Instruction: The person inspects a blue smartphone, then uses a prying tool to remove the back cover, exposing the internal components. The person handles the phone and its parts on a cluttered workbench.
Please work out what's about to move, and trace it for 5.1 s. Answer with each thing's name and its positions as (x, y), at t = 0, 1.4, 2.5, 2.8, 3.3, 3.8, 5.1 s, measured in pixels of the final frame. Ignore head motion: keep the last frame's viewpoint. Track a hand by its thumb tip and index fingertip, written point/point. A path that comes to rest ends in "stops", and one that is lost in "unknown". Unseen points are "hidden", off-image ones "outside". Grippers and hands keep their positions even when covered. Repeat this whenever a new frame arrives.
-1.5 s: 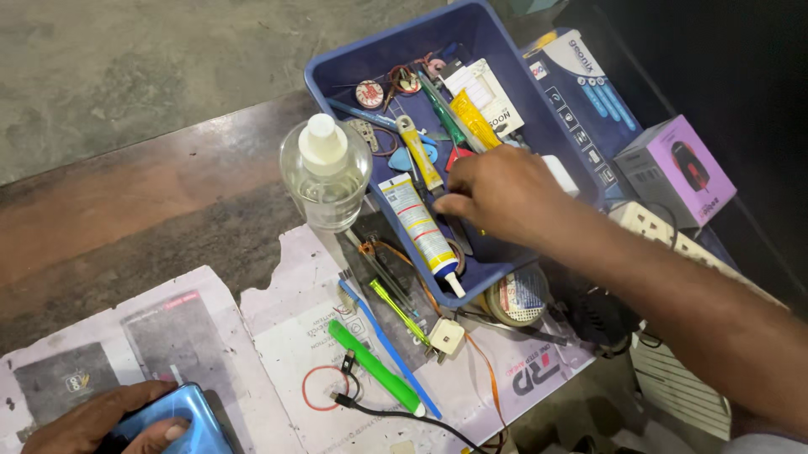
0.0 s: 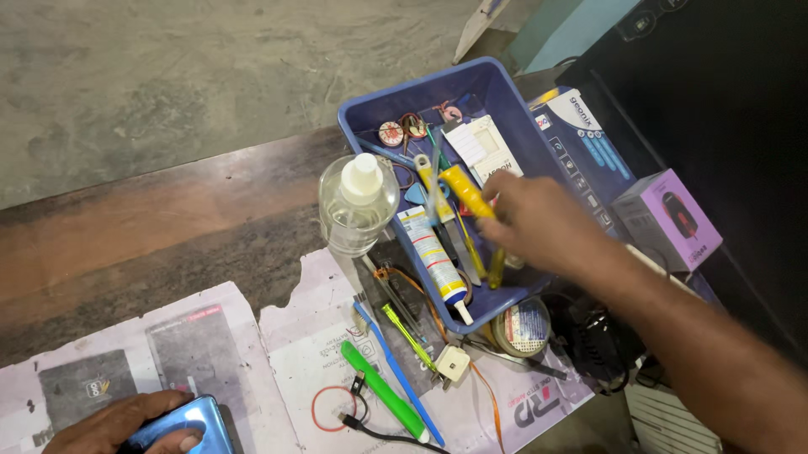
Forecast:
blue smartphone: (189, 439) (194, 412) (187, 416) (184, 435) outside outside outside
metal prying tool with blue and black handle: hidden hidden (516, 222) (516, 235) (514, 264) (512, 311) outside
yellow glue tube: (468, 194) (441, 208) stops
white card packet: (485, 149) (482, 129) (520, 104) (518, 125) (503, 140) stops
dark blue printed package: hidden hidden hidden (578, 144) (534, 175) hidden (523, 211)
left hand: (193, 427)/(177, 399) (195, 416)/(190, 393) (188, 427)/(181, 404) (185, 428)/(170, 397) (190, 443)/(178, 407) outside/(175, 427) outside/(173, 438)
right hand: (473, 221)/(482, 192) (478, 165)/(500, 138) (515, 138)/(527, 105) (501, 204)/(497, 195) (504, 222)/(508, 206) (525, 311)/(519, 297) outside

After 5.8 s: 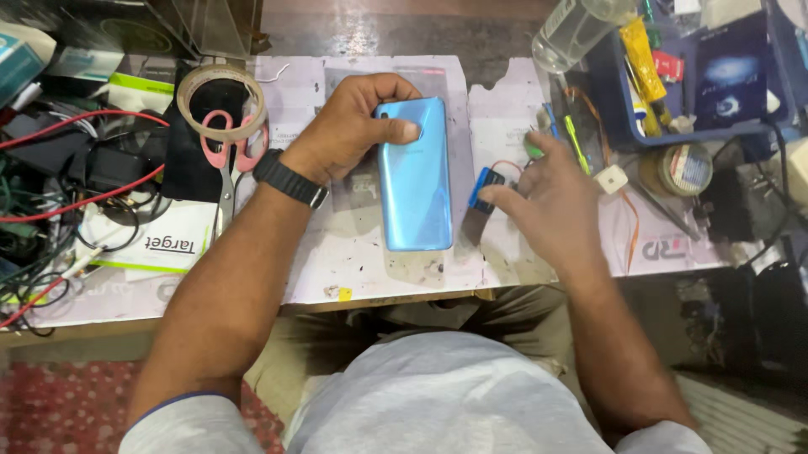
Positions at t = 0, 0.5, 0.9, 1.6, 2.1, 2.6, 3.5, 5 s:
blue smartphone: (415, 174) (409, 122) (415, 125) (452, 138) (417, 149) (421, 143) (416, 150) (418, 150)
metal prying tool with blue and black handle: (480, 204) (498, 184) (498, 184) (498, 184) (486, 219) (491, 208) (524, 205) (507, 220)
left hand: (417, 135)/(422, 111) (383, 54)/(419, 42) (332, 29)/(446, 43) (429, 100)/(433, 73) (416, 113)/(410, 96) (415, 117)/(411, 90) (404, 125)/(414, 94) (410, 124)/(414, 97)
right hand: (485, 201)/(513, 147) (409, 200)/(425, 135) (453, 182)/(441, 171) (461, 192)/(433, 190) (461, 239)/(494, 181) (478, 214)/(508, 160) (512, 206)/(515, 193) (476, 209)/(483, 201)

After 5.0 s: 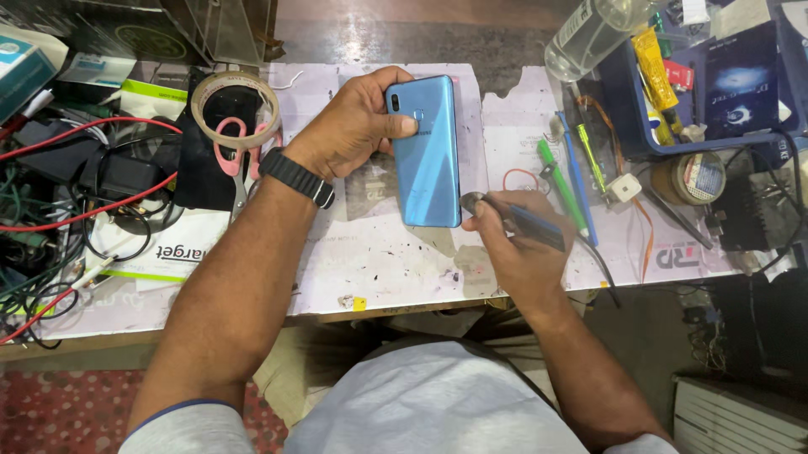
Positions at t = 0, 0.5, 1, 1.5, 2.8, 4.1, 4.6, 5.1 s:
blue smartphone: (424, 151) (427, 152) (420, 133) (399, 123) (415, 133) (427, 141) (425, 145) (432, 166)
metal prying tool with blue and black handle: (515, 218) (512, 209) (508, 179) (478, 176) (479, 165) (499, 163) (499, 163) (509, 156)
left hand: (417, 124)/(420, 98) (423, 124)/(424, 96) (401, 82)/(445, 87) (368, 58)/(425, 64) (393, 62)/(450, 79) (411, 71)/(463, 86) (393, 50)/(452, 61) (414, 69)/(469, 90)
right hand: (483, 210)/(490, 201) (475, 204)/(481, 201) (467, 180)/(471, 178) (463, 179)/(460, 184) (483, 169)/(476, 171) (480, 171)/(475, 168) (476, 168)/(472, 163) (486, 158)/(484, 156)

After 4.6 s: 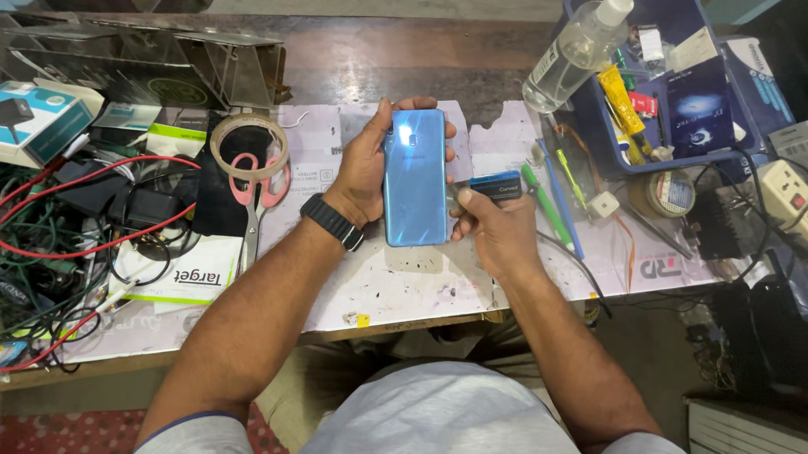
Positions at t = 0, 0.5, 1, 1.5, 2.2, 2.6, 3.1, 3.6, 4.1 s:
blue smartphone: (415, 178) (423, 196) (421, 198) (422, 205) (423, 211) (422, 212) stops
metal prying tool with blue and black handle: (484, 190) (492, 183) (495, 183) (508, 180) (514, 176) (516, 175) (513, 158) (508, 152) (507, 151)
left hand: (382, 97)/(436, 103) (402, 113)/(452, 127) (407, 114)/(455, 130) (419, 122)/(462, 142) (428, 130)/(470, 156) (430, 131)/(469, 157) (423, 129)/(473, 160) (428, 136)/(463, 159) (437, 141)/(467, 165)
right hand: (464, 195)/(460, 191) (472, 186)/(470, 184) (475, 184)/(475, 176) (488, 179)/(488, 176) (496, 175)/(497, 169) (496, 173)/(497, 170) (493, 167)/(490, 165) (489, 159)/(484, 161) (489, 158)/(487, 160)

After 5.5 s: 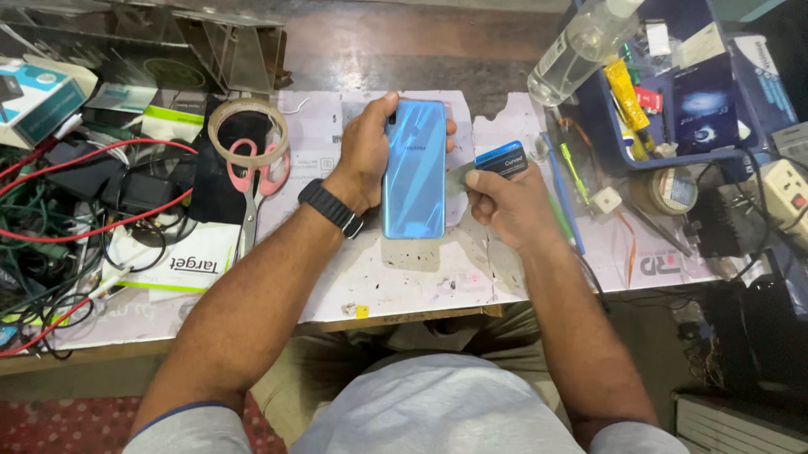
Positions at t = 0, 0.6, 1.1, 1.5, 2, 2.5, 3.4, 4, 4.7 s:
blue smartphone: (415, 169) (406, 160) (407, 159) (409, 160) (408, 158) (401, 153) stops
metal prying tool with blue and black handle: (489, 165) (482, 167) (472, 164) (471, 163) (473, 161) (479, 163) (474, 167) stops
left hand: (392, 95)/(441, 112) (373, 87)/(426, 100) (373, 87)/(427, 100) (375, 87)/(431, 102) (399, 96)/(424, 100) (384, 88)/(414, 91) stops
right hand: (472, 176)/(478, 181) (468, 178)/(473, 180) (457, 175)/(460, 180) (456, 172)/(459, 178) (457, 169)/(459, 177) (466, 170)/(472, 175) (458, 177)/(460, 180) stops

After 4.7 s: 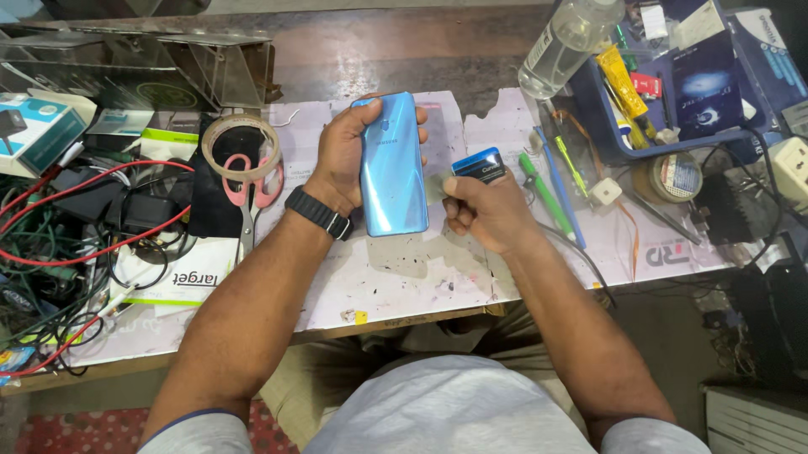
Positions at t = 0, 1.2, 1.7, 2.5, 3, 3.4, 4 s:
blue smartphone: (393, 164) (391, 161) (387, 160) (394, 168) (394, 169) (394, 164) (398, 180)
left hand: (375, 101)/(403, 101) (369, 99)/(399, 96) (365, 98)/(398, 99) (387, 99)/(407, 96) (385, 103)/(408, 102) (382, 100)/(407, 102) (379, 96)/(426, 117)
right hand: (450, 182)/(454, 186) (447, 187)/(450, 195) (454, 189)/(455, 198) (437, 196)/(440, 207) (435, 199)/(435, 207) (439, 196)/(439, 208) (450, 177)/(451, 192)

